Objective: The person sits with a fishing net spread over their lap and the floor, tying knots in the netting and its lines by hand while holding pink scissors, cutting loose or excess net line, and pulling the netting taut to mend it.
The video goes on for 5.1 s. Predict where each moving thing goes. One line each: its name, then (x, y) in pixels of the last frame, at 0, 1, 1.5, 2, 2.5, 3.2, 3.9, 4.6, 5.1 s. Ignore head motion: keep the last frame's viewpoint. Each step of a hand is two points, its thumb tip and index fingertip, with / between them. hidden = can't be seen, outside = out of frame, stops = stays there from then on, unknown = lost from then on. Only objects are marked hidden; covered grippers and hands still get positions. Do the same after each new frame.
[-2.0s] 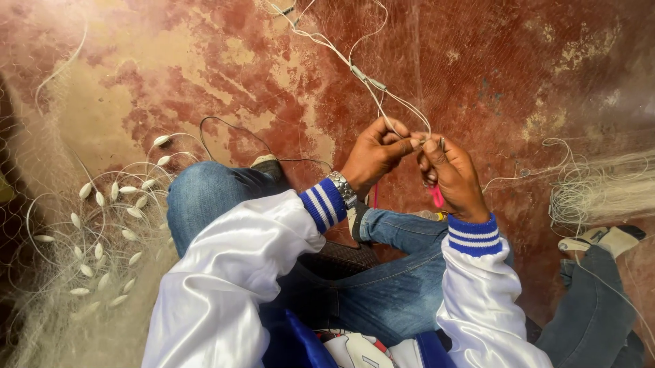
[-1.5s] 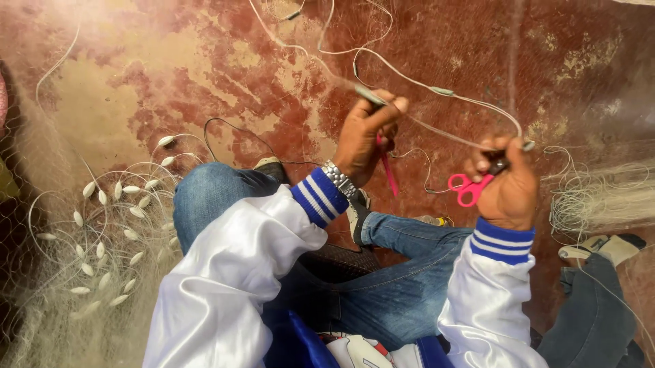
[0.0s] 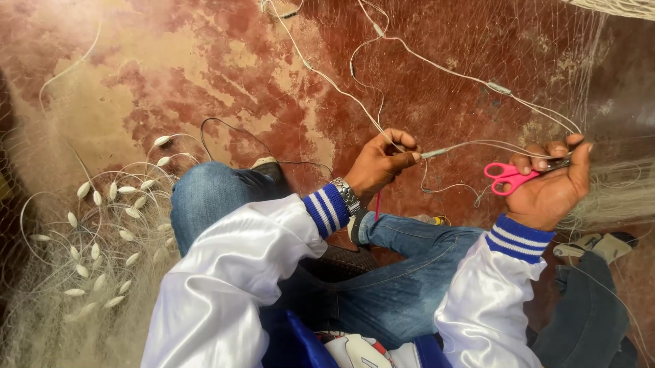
pink scissors: (518, 175) (466, 185) (469, 184) (455, 175) (446, 178) (436, 167) (434, 168) (434, 172) (434, 176)
pink netting needle: (379, 200) (388, 182) (394, 197) (394, 201) (390, 196) stops
white cord with sinker weights: (450, 149) (425, 102) (434, 90) (382, 133) stops
translucent fishing net: (542, 72) (455, 66) (449, 70) (430, 70) (415, 67) (422, 69) (416, 71) (415, 72) (421, 73)
left hand: (418, 157)/(411, 146) (414, 126)/(410, 111) (426, 146)/(428, 137) (427, 154)/(433, 145) (413, 139)/(415, 126) (418, 143)/(421, 134) (411, 135)/(415, 131) (410, 136)/(406, 125) (413, 139)/(413, 129)
right hand: (586, 147)/(574, 141) (484, 146)/(467, 154) (487, 141)/(470, 147) (475, 138)/(462, 133) (445, 150)/(434, 144) (441, 146)/(437, 142) (438, 147)/(434, 139) stops

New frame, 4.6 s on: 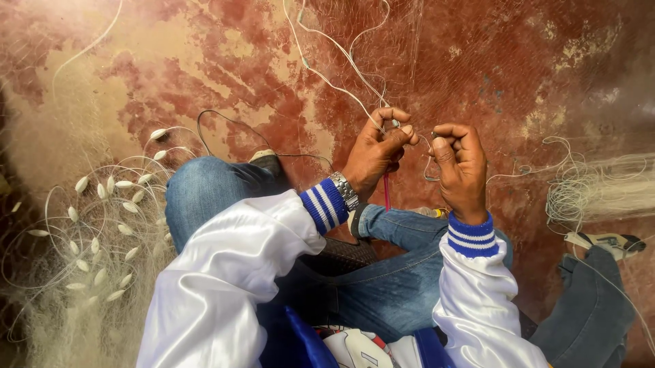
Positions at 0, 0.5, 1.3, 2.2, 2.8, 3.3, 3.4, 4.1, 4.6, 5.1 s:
pink scissors: (436, 167) (436, 170) (428, 167) (430, 168) (437, 171) (420, 192) (417, 191) (545, 174) (544, 175) (563, 194)
pink netting needle: (387, 188) (387, 188) (387, 192) (387, 192) (387, 194) (391, 200) (391, 202) (379, 182) (377, 190) (375, 196)
white cord with sinker weights: (380, 123) (380, 121) (388, 120) (390, 120) (389, 123) (398, 128) (400, 129) (473, 142) (481, 150) (491, 161)
translucent fishing net: (417, 61) (423, 62) (434, 63) (433, 63) (428, 64) (434, 61) (439, 62) (495, 69) (515, 54) outside
left hand: (410, 128)/(407, 117) (414, 131)/(415, 122) (424, 141)/(426, 135) (424, 141)/(426, 134) (422, 140)/(423, 133) (433, 146)/(436, 139) (434, 150)/(436, 142) (374, 98)/(386, 113) (376, 112)/(386, 128) (370, 123)/(374, 132)
right hand: (440, 138)/(438, 128) (437, 141)/(434, 129) (433, 144)/(432, 134) (436, 143)/(434, 133) (443, 138)/(432, 132) (425, 136)/(407, 135) (429, 137)/(417, 135) (619, 151)/(608, 149) (618, 148)/(606, 147) (629, 162)/(618, 164)

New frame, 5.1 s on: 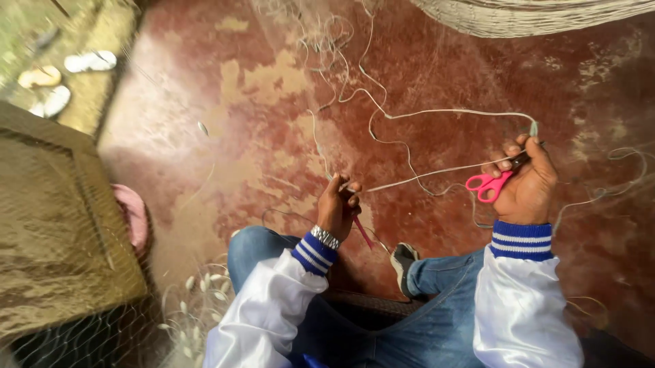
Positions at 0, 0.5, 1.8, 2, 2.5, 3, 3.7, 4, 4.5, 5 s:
pink scissors: (496, 182) (492, 216) (420, 196) (419, 202) (428, 202) (435, 198) (482, 277) (519, 336) hidden hidden
pink netting needle: (361, 228) (391, 216) (329, 142) (334, 144) (341, 156) (351, 162) (340, 172) (340, 177) (335, 176) (330, 177)
white cord with sinker weights: (430, 174) (452, 136) (345, 107) (349, 107) (350, 103) (361, 84) (314, 96) (326, 106) (331, 126) (314, 110)
translucent fishing net: (307, 66) (313, 5) (319, 7) (327, 13) (328, 1) (308, 6) outside outside outside (260, 24)
left hand: (340, 174)/(346, 180) (345, 159)/(373, 148) (294, 119)/(298, 123) (296, 118)/(302, 119) (308, 113)/(322, 105) (317, 116)/(322, 114) (304, 126)/(308, 125) (302, 133)/(305, 129) (293, 134)/(296, 134) (284, 133)/(289, 132)
right hand: (529, 140)/(524, 144) (511, 173)/(503, 172) (438, 170)/(436, 172) (432, 174)/(431, 175) (443, 171)/(440, 172) (454, 165)/(450, 166) (484, 228)/(473, 206) (466, 279)/(478, 262) (493, 288)/(496, 275) outside

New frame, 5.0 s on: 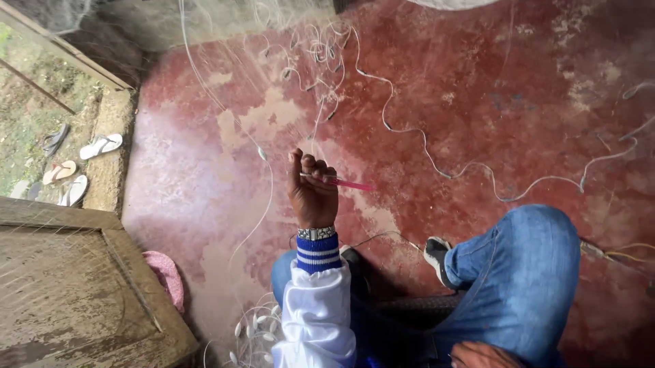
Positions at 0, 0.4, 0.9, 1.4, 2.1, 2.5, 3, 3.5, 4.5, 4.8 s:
pink netting needle: (347, 184) (348, 178) (358, 170) (358, 187) (354, 181) (366, 174) (367, 102) (370, 93) (392, 104) (405, 100)
white cord with sinker weights: (316, 128) (328, 142) (320, 120) (298, 143) (277, 151) (283, 147) (321, 126) (304, 126) (335, 113) (352, 114)
translucent fishing net: (251, 66) (258, 73) (279, 83) (244, 138) (265, 103) (242, 69) (233, 11) outside (263, 12) (265, 5)
left hand: (294, 156)/(299, 153) (296, 150)/(300, 148) (310, 136)/(313, 133) (314, 156)/(321, 152) (316, 154)/(321, 152) (300, 146)/(305, 146) (343, 137)/(346, 135) (314, 141)/(319, 141) (317, 136)/(319, 135) (331, 137)/(334, 133)
right hand: (451, 365)/(457, 363) outside outside/(440, 367) (364, 204)/(364, 185) (373, 192)/(353, 166) (372, 175)/(361, 179) (365, 112)/(346, 119) (361, 110)/(356, 107) (383, 117)/(390, 124) (396, 112)/(405, 120)

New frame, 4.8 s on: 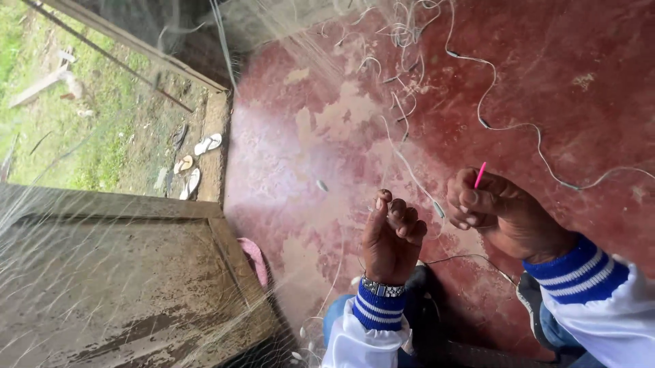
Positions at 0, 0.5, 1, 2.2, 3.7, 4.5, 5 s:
pink netting needle: (479, 179) (485, 171) (471, 177) (456, 183) (457, 180) (432, 204) (396, 215)
white cord with sinker weights: (411, 176) (418, 180) (407, 168) (402, 185) (397, 187) (398, 192) (393, 188)
translucent fishing net: (307, 61) (305, 59) (290, 61) (288, 62) (276, 65) (255, 58) (244, 62)
left hand: (384, 203)/(387, 199) (398, 213)/(419, 195) (373, 200)/(377, 197) (378, 213)/(385, 210) (387, 222)/(372, 215) (399, 223)/(377, 220) (400, 222)/(377, 220)
right hand: (463, 197)/(476, 204) (467, 186)/(482, 197) (455, 190)/(473, 202) (445, 194)/(438, 199) (447, 191)/(441, 194) (430, 207)/(432, 197) (420, 221)/(405, 209)

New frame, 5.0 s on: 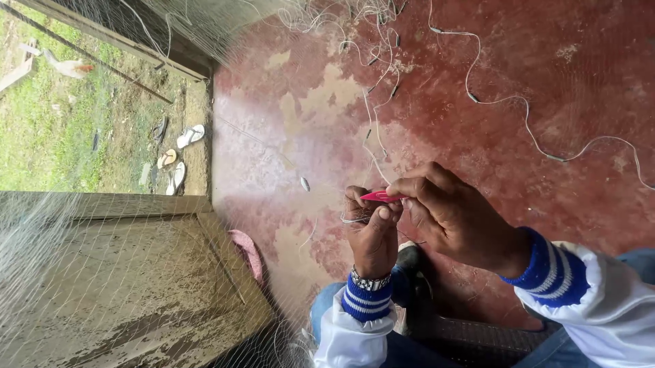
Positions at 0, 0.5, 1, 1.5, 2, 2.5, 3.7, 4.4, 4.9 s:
pink netting needle: (382, 197) (408, 179) (494, 139) (614, 87) hidden hidden (437, 173) (433, 174) (411, 180)
translucent fishing net: (210, 41) (209, 46) (213, 46) (209, 50) (210, 50) (210, 48) (207, 50) (208, 52) (206, 57)
right hand: (407, 202)/(391, 192) (421, 187)/(406, 181) (497, 143)/(484, 141) (613, 99)/(595, 95) outside unknown

